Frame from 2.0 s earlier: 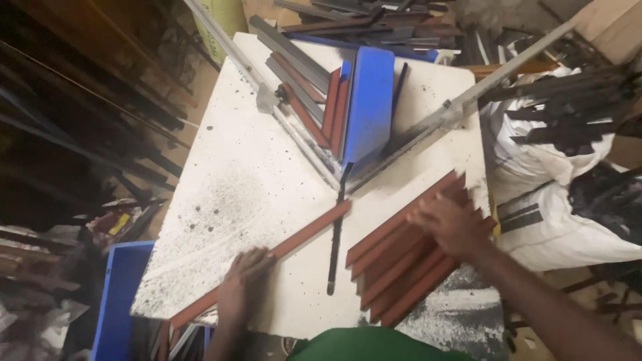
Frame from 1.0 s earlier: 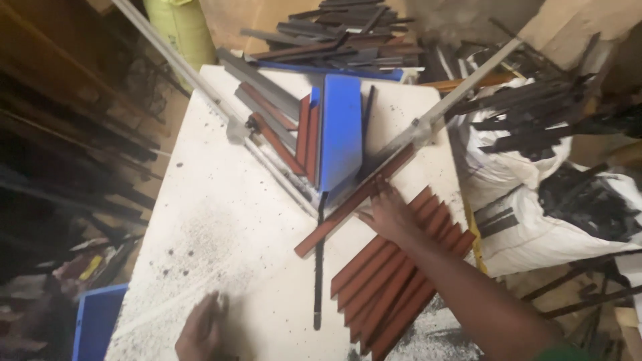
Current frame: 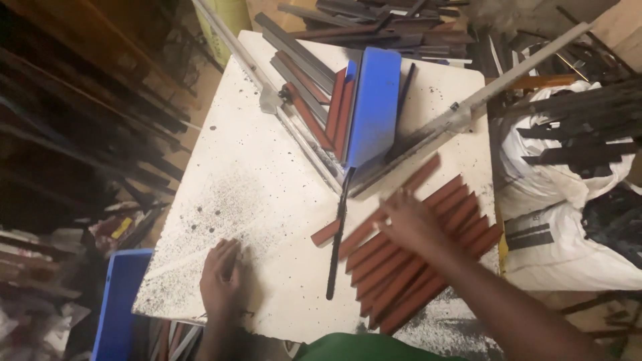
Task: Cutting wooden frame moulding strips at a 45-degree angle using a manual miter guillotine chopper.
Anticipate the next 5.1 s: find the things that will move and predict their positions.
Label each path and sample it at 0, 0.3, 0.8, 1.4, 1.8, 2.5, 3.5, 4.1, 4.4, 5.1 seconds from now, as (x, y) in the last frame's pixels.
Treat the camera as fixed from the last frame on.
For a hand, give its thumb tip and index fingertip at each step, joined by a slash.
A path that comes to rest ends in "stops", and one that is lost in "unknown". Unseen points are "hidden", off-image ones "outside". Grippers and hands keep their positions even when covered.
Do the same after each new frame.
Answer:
red-brown moulding strip: (389, 207) (371, 234) (361, 214) (263, 194) (263, 185) (250, 173) (109, 297) stops
red-brown moulding strip: (403, 222) (403, 222) (403, 222) (403, 222) (403, 222) (377, 230) (287, 202) (274, 180) (267, 171) (150, 285)
red-brown moulding strip: (409, 233) (409, 233) (409, 233) (409, 233) (409, 233) (409, 233) (409, 233) (409, 233) (409, 233) (394, 230)
short red-brown moulding offcut: (325, 234) (325, 234) (276, 287) (225, 312) stops
left hand: (239, 260)/(237, 244) (278, 250)/(277, 235) (281, 270)/(291, 264) (308, 189)/(296, 171) (309, 198)/(296, 160) (301, 185)/(282, 146) (312, 204)/(300, 184) (311, 193)/(292, 153) (308, 180)/(290, 148) (257, 270)/(249, 242)
right hand: (374, 222)/(387, 195) (414, 203)/(407, 181) (421, 208)/(422, 199) unknown

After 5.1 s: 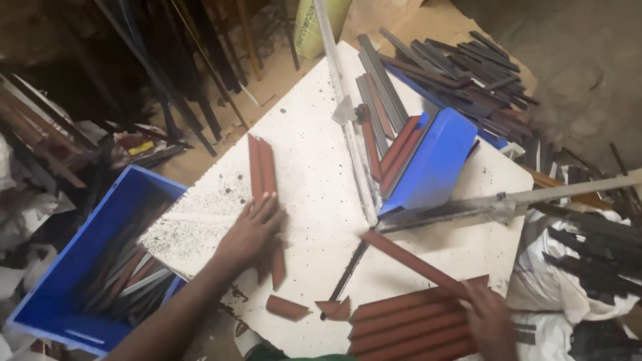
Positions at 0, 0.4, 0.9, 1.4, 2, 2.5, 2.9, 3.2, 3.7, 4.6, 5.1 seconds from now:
red-brown moulding strip: (272, 212) (242, 223) stops
red-brown moulding strip: (425, 271) (349, 208) (358, 179) (355, 161) (286, 211) (255, 220) stops
red-brown moulding strip: (418, 299) (418, 299) (418, 299) (418, 299) (418, 309) (346, 225) (352, 191) (361, 182) (360, 166) (269, 217) (269, 217)
red-brown moulding strip: (419, 314) (419, 314) (419, 314) (419, 314) (419, 314) (419, 314) (419, 314) (419, 314) (419, 314) (382, 263) (345, 199)
left hand: (291, 245)/(293, 217) (355, 234)/(347, 207) (352, 213)/(357, 177) (359, 203)/(357, 160) (308, 253)/(308, 215) (346, 249)/(340, 222) (346, 198)/(350, 177) (351, 210)/(356, 169) (355, 197)/(354, 161) (307, 255)/(304, 235) (348, 208)/(349, 187)
right hand: (461, 303)/(460, 282) (389, 288)/(394, 269) (466, 333)/(477, 315) (462, 310)/(469, 292) (465, 302)/(468, 292) (390, 265)/(391, 255) (464, 334)/(462, 323) (473, 342)/(473, 329) (476, 327)/(473, 309) (419, 292)/(426, 287) (439, 316)/(438, 306)

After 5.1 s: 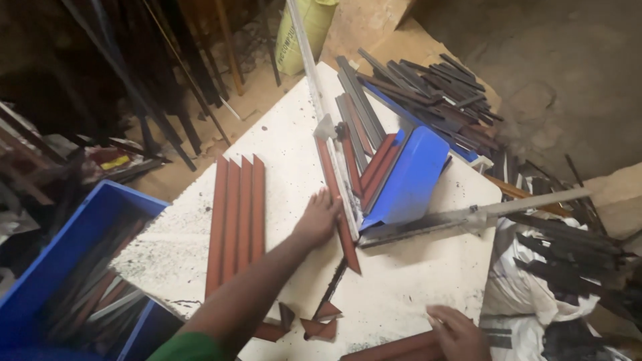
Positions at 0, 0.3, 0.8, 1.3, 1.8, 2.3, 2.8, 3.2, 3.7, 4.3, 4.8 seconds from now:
red-brown moulding strip: (338, 206) (345, 192) (345, 181) (318, 210) (266, 224) stops
red-brown moulding strip: (403, 346) (403, 346) (403, 346) (412, 349) (328, 230) (342, 198) (341, 183) (337, 191) (275, 221) (273, 214) (273, 214)
red-brown moulding strip: (419, 356) (419, 356) (419, 356) (419, 356) (419, 356) (419, 356) (419, 356) (413, 353) (415, 307) (332, 206) (339, 196)
left hand: (339, 217)/(339, 196) (343, 221)/(343, 184) (345, 214)/(344, 174) (329, 229)/(322, 199) (335, 252)/(326, 226) (338, 211)/(343, 189) (347, 208)/(344, 173) (344, 216)/(340, 179) (294, 253)/(284, 224) (333, 214)/(334, 195) (340, 218)/(340, 182)
right hand: (432, 320)/(431, 310) (458, 343)/(457, 332) (462, 328)/(461, 315) (464, 333)/(462, 323) (383, 281)/(379, 266) (463, 337)/(462, 327) (474, 357)/(472, 342) (459, 343)/(452, 321) (441, 338)/(443, 320) (451, 328)/(456, 313) outside

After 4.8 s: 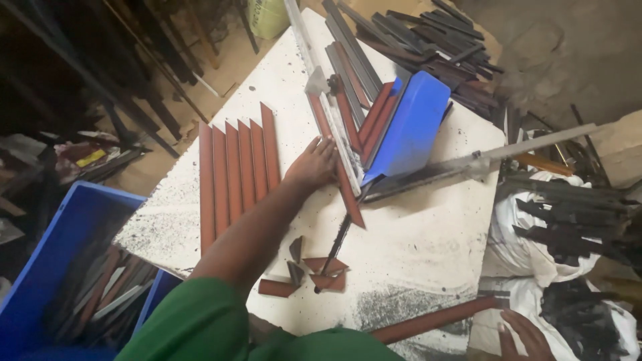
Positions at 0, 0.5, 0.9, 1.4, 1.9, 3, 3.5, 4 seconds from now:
red-brown moulding strip: (207, 193) (207, 193) (207, 193) (207, 193) (207, 193) (207, 193) outside hidden
red-brown moulding strip: (221, 194) (221, 194) (221, 194) (221, 194) (221, 194) (221, 194) (12, 274) hidden
red-brown moulding strip: (235, 190) (235, 190) (235, 190) (235, 190) (235, 190) (235, 190) (29, 268) hidden
red-brown moulding strip: (248, 187) (248, 187) (248, 187) (248, 187) (248, 187) (248, 187) (37, 267) hidden
red-brown moulding strip: (261, 186) (261, 186) (261, 186) (261, 186) (261, 186) (261, 186) (13, 282) hidden
red-brown moulding strip: (273, 168) (273, 168) (273, 168) (273, 168) (273, 168) (273, 168) (75, 248) hidden
red-brown moulding strip: (336, 160) (331, 155) (285, 197) (280, 205) (280, 205) (280, 205) (129, 223) hidden
red-brown moulding strip: (432, 320) (439, 339) (440, 345) (332, 214) (336, 182) (296, 191) (165, 208) hidden
left hand: (338, 184)/(336, 147) (335, 180)/(332, 145) (297, 233)/(303, 209) (341, 226)/(328, 201) (331, 185)/(338, 159) (332, 212)/(314, 173) (188, 212)/(179, 175) (131, 306)/(118, 300)
right hand: (500, 328)/(504, 315) (485, 325)/(479, 299) (462, 301)/(454, 278) (388, 287)/(395, 261) (473, 334)/(472, 324) unknown

